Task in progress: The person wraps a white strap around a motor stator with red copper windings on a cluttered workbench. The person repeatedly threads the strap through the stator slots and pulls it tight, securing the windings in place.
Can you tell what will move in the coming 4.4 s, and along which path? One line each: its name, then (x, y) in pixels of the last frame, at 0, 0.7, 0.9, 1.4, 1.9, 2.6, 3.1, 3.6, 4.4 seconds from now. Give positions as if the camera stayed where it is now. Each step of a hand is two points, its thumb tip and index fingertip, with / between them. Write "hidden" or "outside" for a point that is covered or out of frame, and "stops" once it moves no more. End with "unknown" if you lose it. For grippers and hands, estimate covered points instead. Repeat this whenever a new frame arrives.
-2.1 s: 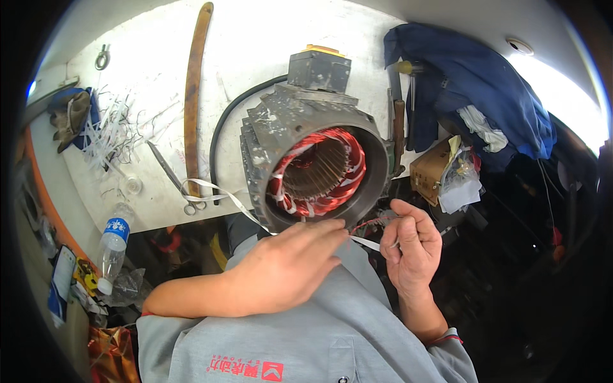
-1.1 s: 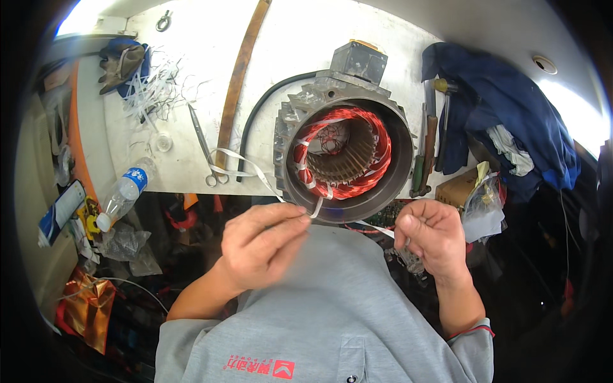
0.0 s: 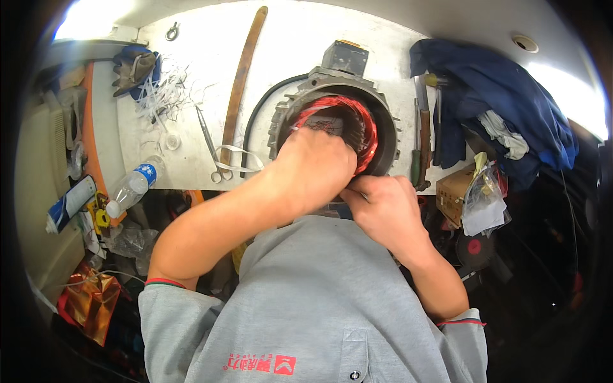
white binding strap: (244, 156) (348, 237) (357, 241) (452, 366) (490, 216) (393, 180) (466, 238) (456, 247) (321, 168)
left hand: (326, 167)/(327, 164) (331, 126)/(327, 121) (331, 121)/(331, 118) unknown
right hand: (350, 192)/(353, 192) (365, 321)/(343, 303) (378, 328)/(347, 305) unknown

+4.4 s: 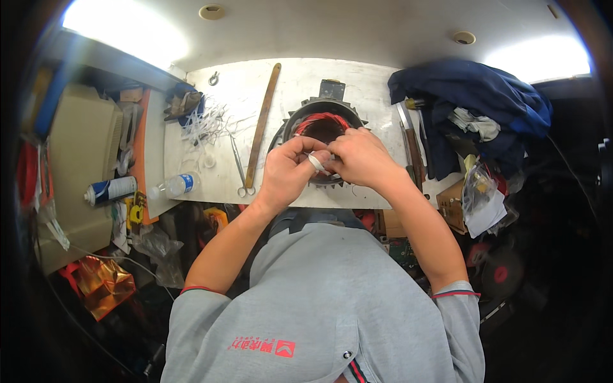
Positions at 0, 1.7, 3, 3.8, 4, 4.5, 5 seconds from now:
white binding strap: (317, 165) (343, 180) (334, 177) (338, 178) (346, 166) (350, 160) (347, 169)
left hand: (323, 154)/(323, 150) (332, 176)/(336, 171) (328, 168)/(332, 164) (328, 204)/(331, 198) (320, 165)/(328, 153) (331, 160)/(324, 159) (324, 170)/(323, 170)
right hand: (336, 162)/(337, 155) (347, 188)/(350, 182) (417, 221)/(416, 208) (344, 183)/(348, 187) (346, 166)/(350, 165) (344, 156)/(350, 155) (340, 183)/(348, 186)

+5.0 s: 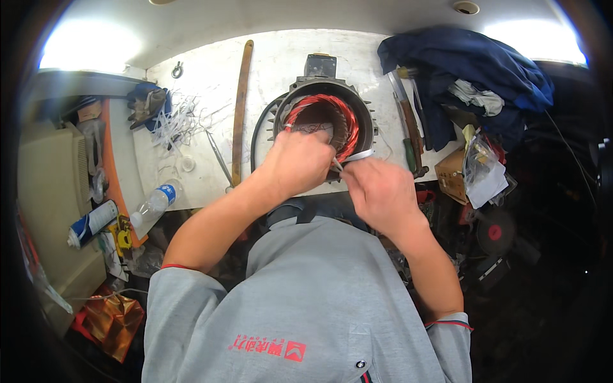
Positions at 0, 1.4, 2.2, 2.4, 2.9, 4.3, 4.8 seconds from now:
white binding strap: (351, 158) (336, 180) (330, 183) (338, 173) (337, 176) (422, 141) (375, 153)
left hand: (322, 159)/(320, 159) (330, 164)/(321, 162) (330, 168)/(322, 159) (327, 171)/(319, 162) (329, 168)/(320, 162) (326, 170)/(319, 163) (342, 192)/(327, 163)
right hand: (347, 177)/(356, 179) (341, 193)/(343, 205) (373, 170)/(373, 170) (375, 155)/(377, 167) (381, 158)/(381, 166) (490, 126)/(496, 124) (417, 155)/(413, 146)

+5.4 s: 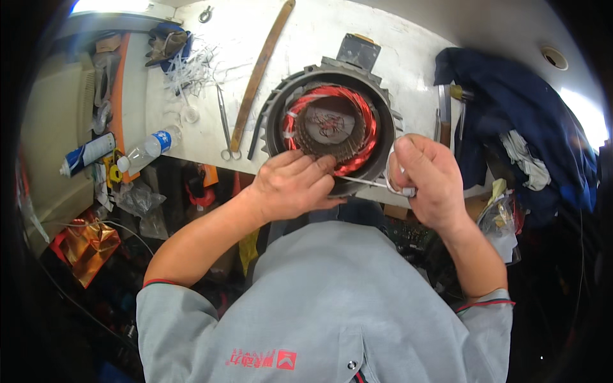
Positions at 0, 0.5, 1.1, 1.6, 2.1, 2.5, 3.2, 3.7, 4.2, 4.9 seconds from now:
white binding strap: (367, 183) (365, 181) (392, 162) (380, 157) (343, 219) (259, 295) (216, 259) (238, 247) (184, 320) (228, 292)
left hand: (337, 194)/(318, 180) (341, 194)/(321, 181) (330, 193)/(317, 162) (286, 112)/(288, 82) (306, 177)/(329, 155) (218, 231)/(220, 222) (182, 312)/(182, 305) (218, 265)/(236, 251) (166, 378)/(185, 375) (210, 304)/(200, 275)
right hand: (397, 137)/(398, 175) (391, 136)/(398, 169) (407, 135)/(408, 132) (401, 149)/(393, 131) (365, 250)/(376, 253) (309, 330)/(322, 325) (270, 174)/(252, 164) (226, 288)/(226, 283) (236, 305)/(225, 281) (217, 315)/(211, 306)

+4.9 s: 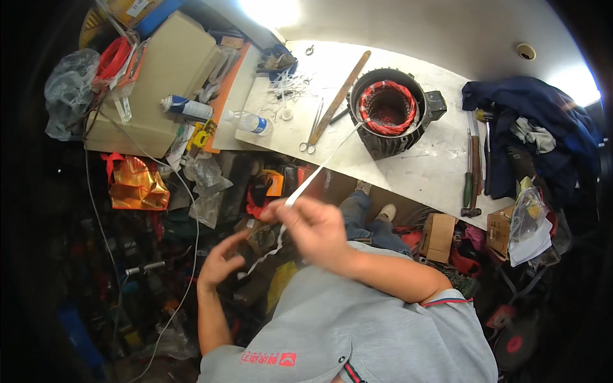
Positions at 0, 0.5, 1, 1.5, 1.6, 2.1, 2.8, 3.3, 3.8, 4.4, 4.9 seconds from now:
white binding strap: (302, 190) (313, 217) (347, 205) (367, 203) (367, 200) (360, 180) (332, 225) (333, 229) (365, 196) (360, 147) (343, 133)
left hand: (244, 266)/(246, 239) (256, 167)/(275, 174) (225, 136)/(239, 130) (248, 149)/(258, 147) (261, 150)/(269, 151) (274, 134)/(280, 140) (276, 136)/(279, 144) (287, 151)/(292, 159) (337, 170)/(350, 170) (335, 140)/(341, 150) (332, 145)/(338, 151)
right hand: (279, 211)/(271, 211) (350, 247)/(351, 245) (425, 245)/(427, 245) (467, 238)/(466, 232) (464, 232)/(464, 225) (429, 186)/(430, 185) (398, 270)/(400, 268) (392, 275)/(391, 276) (357, 213)/(359, 214) (381, 156)/(383, 156) (396, 145)/(393, 153)

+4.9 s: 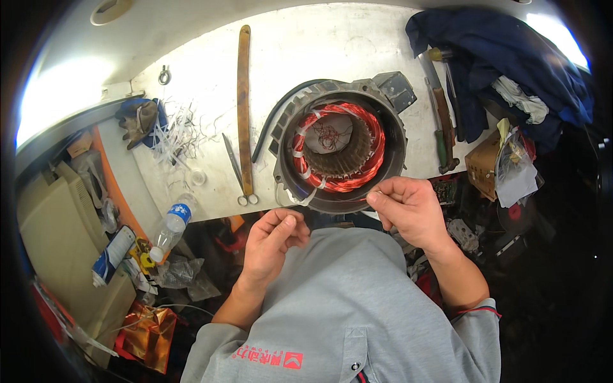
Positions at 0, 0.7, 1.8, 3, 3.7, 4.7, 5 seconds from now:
white binding strap: (292, 201) hidden (450, 372) (379, 180) (473, 261) (331, 187) (334, 168)
left hand: (287, 218)/(298, 218) (333, 174)/(337, 167) (284, 340)/(318, 296) (489, 181)/(486, 123) (334, 149)/(331, 143) (319, 189)/(320, 177) (318, 190)/(320, 167)
right hand: (372, 197)/(370, 202) (357, 203)/(362, 203) unknown

